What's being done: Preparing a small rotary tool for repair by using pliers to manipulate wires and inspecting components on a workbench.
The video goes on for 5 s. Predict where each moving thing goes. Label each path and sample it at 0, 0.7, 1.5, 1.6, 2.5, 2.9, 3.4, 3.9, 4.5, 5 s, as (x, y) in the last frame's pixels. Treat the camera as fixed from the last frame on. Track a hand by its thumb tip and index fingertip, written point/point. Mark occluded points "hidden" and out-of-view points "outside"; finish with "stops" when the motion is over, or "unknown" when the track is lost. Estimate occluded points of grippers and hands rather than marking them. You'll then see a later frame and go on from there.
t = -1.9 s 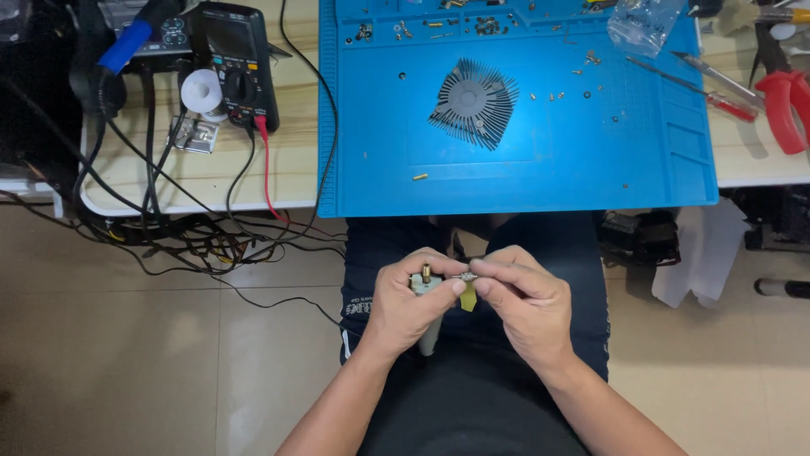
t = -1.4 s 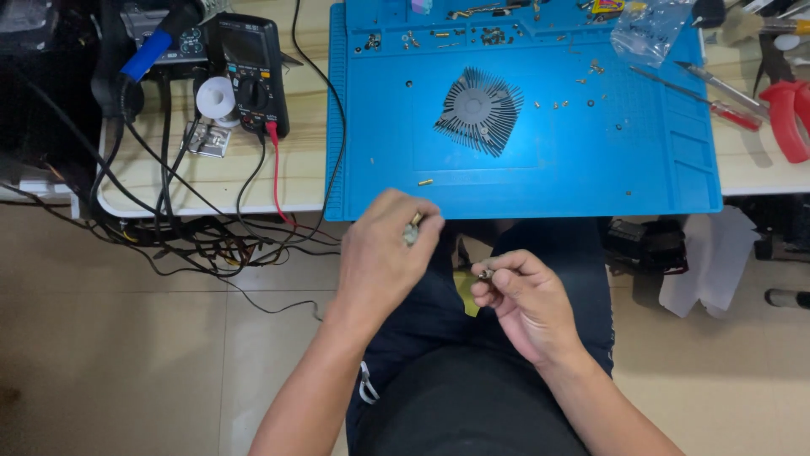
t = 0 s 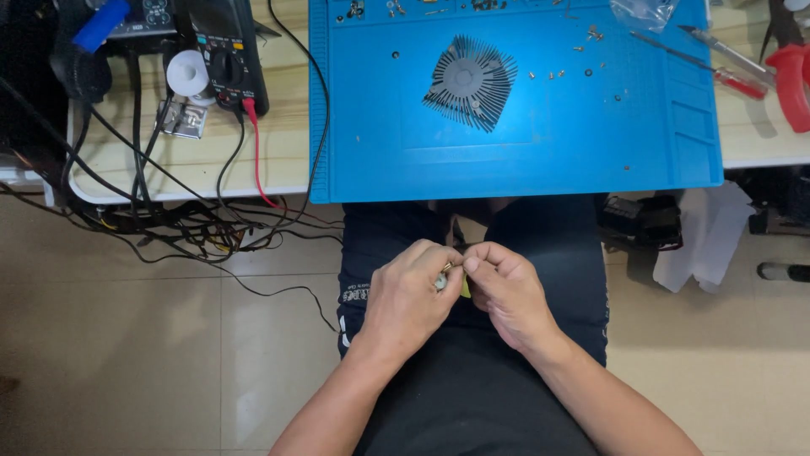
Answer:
grey mini rotary tool: (439, 282) (441, 295) (439, 292) (440, 294) (449, 296) (451, 298) (454, 298) (457, 297) (455, 287) (453, 271)
small brass collet: (449, 266) (457, 282) (458, 275) (461, 279) (474, 281) (474, 282) hidden hidden hidden hidden
metal bit with chuck nut: hidden hidden (494, 264) (497, 261) (491, 265) (489, 272) (483, 279) (482, 279) (482, 264) (434, 198)
left hand: (458, 260)/(462, 264) (452, 294)/(450, 282) (456, 282)/(464, 266) (457, 289)/(457, 277) (469, 293)/(465, 286) (469, 292)/(464, 287) (474, 292)/(468, 284) (477, 291)/(467, 285) (476, 284)/(470, 273) (433, 214)/(440, 214)
right hand: (463, 259)/(458, 265) (462, 267)/(460, 274) (491, 271)/(484, 253) (497, 265)/(493, 244) (493, 265)/(489, 246) (487, 271)/(486, 254) (480, 277)/(478, 269) (487, 269)/(485, 268) (524, 271)/(513, 235) (459, 317)/(455, 263)

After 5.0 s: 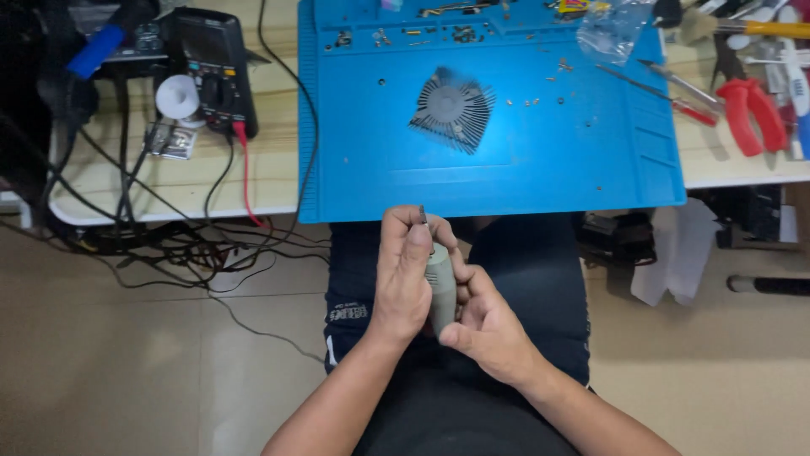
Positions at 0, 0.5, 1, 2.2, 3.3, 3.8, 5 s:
grey mini rotary tool: (440, 286) (467, 321) (455, 324) (458, 301) (458, 313) (430, 298) (409, 320)
metal bit with chuck nut: (421, 215) (487, 241) (499, 257) (499, 271) (501, 280) (460, 261) (431, 240)
left hand: (420, 231)/(427, 231) (486, 274)/(487, 263) (492, 302)/(486, 275) (486, 312)/(478, 281) (488, 325)/(478, 295) (457, 305)/(445, 278) (433, 298)/(427, 263)
right hand: (447, 331)/(441, 279) (488, 235)/(484, 249) (497, 257)/(491, 254) (510, 263)/(498, 259) (485, 290)/(492, 279) (451, 278)/(458, 252) (417, 274)/(428, 232)

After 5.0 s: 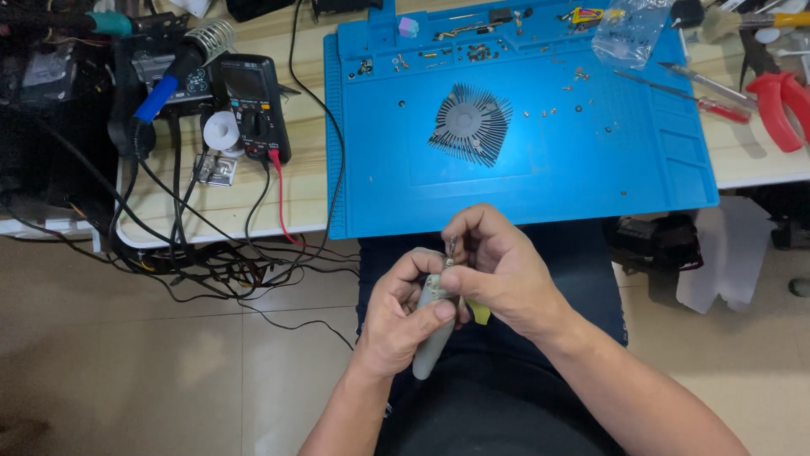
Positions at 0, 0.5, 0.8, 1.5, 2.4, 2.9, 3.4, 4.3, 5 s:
grey mini rotary tool: (433, 327) (435, 328) (437, 330) (449, 324) (432, 340) (421, 337) (423, 331) (423, 344) (429, 353)
metal bit with chuck nut: (451, 250) (452, 250) (458, 253) (473, 258) (434, 267) (418, 266) (424, 255) (437, 271) (444, 277)
red-handled pliers: (777, 94) (777, 94) (777, 94) (777, 94) (771, 89) outside (688, 169) (501, 310) (508, 313)
left hand: (455, 306)/(449, 272) (455, 307)/(447, 273) (458, 307)/(454, 277) (473, 308)/(462, 283) (433, 278)/(443, 285) (419, 272)/(428, 284) (420, 262)/(435, 271) (433, 275)/(456, 288) (443, 290)/(438, 289)
right hand: (438, 283)/(448, 242) (454, 260)/(456, 223) (448, 272)/(456, 265) (470, 273)/(474, 276) (738, 124)/(790, 109) (782, 103)/outside unknown

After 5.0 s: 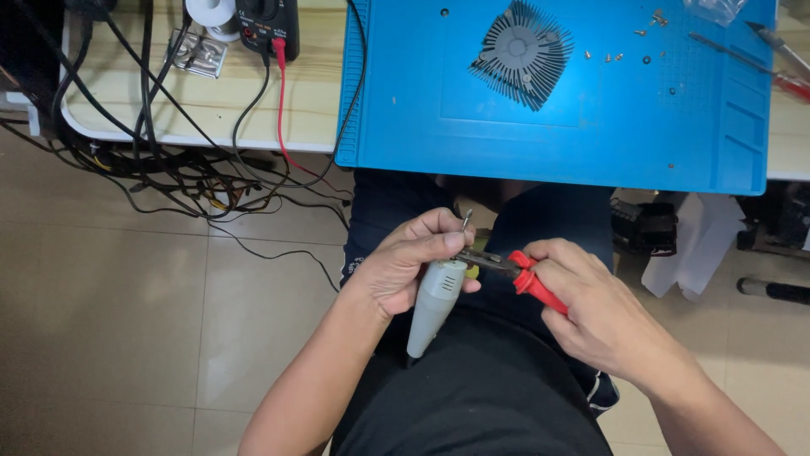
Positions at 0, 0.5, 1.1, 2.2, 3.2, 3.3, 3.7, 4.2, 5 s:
grey mini rotary tool: (435, 304) (435, 303) (435, 313) (462, 291) (447, 262) (438, 253) (463, 286) (551, 267) (569, 287)
metal bit with chuck nut: (464, 225) (468, 234) (480, 242) (487, 241) (481, 237) (470, 228) (489, 216) (557, 167) (581, 219)
red-handled pliers: (524, 274) (521, 278) (523, 291) (528, 293) (527, 294) (563, 291) outside outside outside
left hand: (462, 240)/(455, 238) (462, 238)/(459, 244) (471, 253)/(491, 262) (486, 256)/(482, 263) (474, 249)/(466, 262) (468, 242)/(462, 253) (490, 229)/(489, 240) (564, 180)/(564, 201) (548, 108)/outside
right hand: (556, 299)/(532, 292) (554, 304)/(532, 303) (549, 308)/(537, 311) (550, 302)/(540, 307) (554, 321)/(540, 314) (586, 321)/(568, 301) outside (788, 172)/(774, 178) (594, 299)/(554, 263)

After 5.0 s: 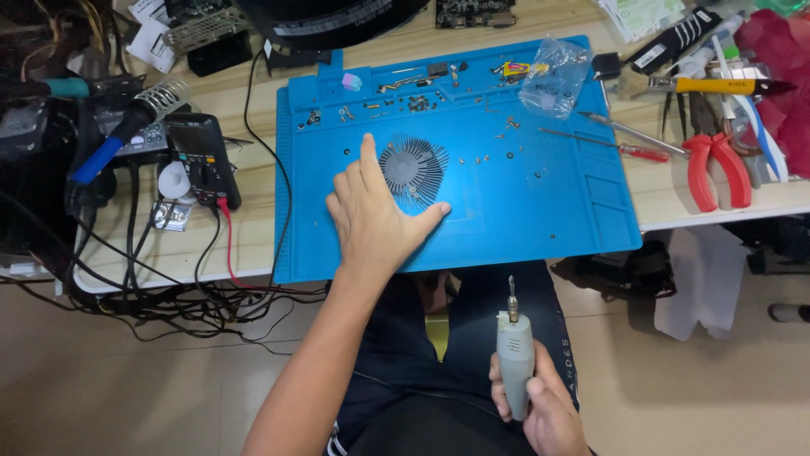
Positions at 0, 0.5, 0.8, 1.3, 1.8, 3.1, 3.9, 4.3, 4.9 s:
grey mini rotary tool: (514, 361) (511, 362) (500, 359) (498, 371) (512, 375) (550, 378) (520, 350) (495, 291) (476, 301)
metal bit with chuck nut: (511, 293) (507, 299) (492, 291) (492, 294) (515, 288) (560, 285) (510, 263) (494, 199) (465, 217)
black finned heatsink: (409, 170) (384, 168) (311, 177) (326, 169) (332, 171) stops
tiny metal screw: (461, 160) (461, 160) (461, 160) (461, 160) (461, 160) hidden (443, 201) (422, 185) (428, 199)
left hand: (449, 208)/(366, 139) (405, 202)/(334, 132) (337, 208)/(263, 151) (347, 201)/(283, 145) (386, 237)/(362, 195) (482, 200)/(479, 197) (442, 197)/(441, 189) (419, 187)/(428, 180) (426, 202)/(434, 190)
right hand: (531, 371)/(502, 337) (524, 378)/(506, 336) (522, 376)/(499, 329) (518, 393)/(503, 337) (532, 409)/(519, 339) (577, 413)/(554, 336) (541, 374)/(525, 303) (513, 326)/(497, 283) (491, 323)/(487, 257)

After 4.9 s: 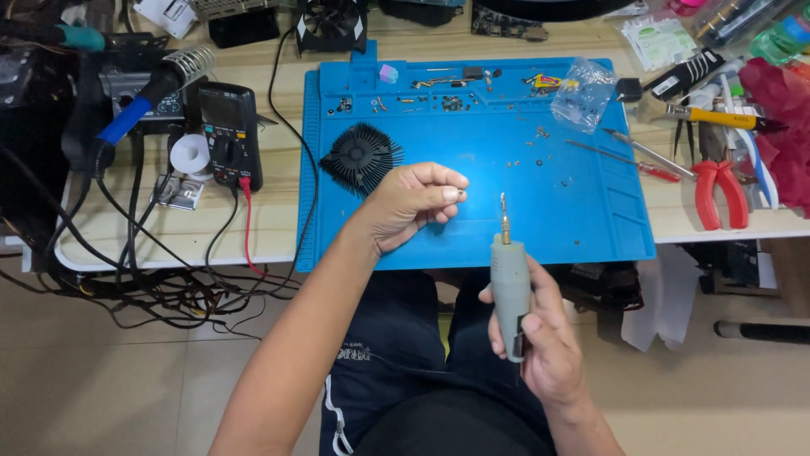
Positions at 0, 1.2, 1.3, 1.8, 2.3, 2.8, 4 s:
grey mini rotary tool: (510, 295) (493, 301) (493, 301) (522, 276) (516, 190) (519, 189) (521, 196)
metal bit with chuck nut: (504, 212) (481, 222) (481, 222) (533, 204) (529, 118) (539, 118) (543, 129)
tiny metal screw: (462, 193) (462, 200) (462, 200) (473, 213) (478, 213) stops
left hand: (458, 195)/(466, 185) (462, 203)/(466, 194) (462, 203)/(466, 195) (470, 213)/(475, 205) (477, 221)/(475, 206) (475, 214)/(480, 207) (466, 216)/(475, 217)
right hand: (529, 316)/(518, 253) (512, 321)/(499, 261) (512, 321)/(499, 261) (524, 296)/(512, 251) (480, 216)/(505, 180) (481, 214)/(510, 178) (482, 216)/(510, 193)

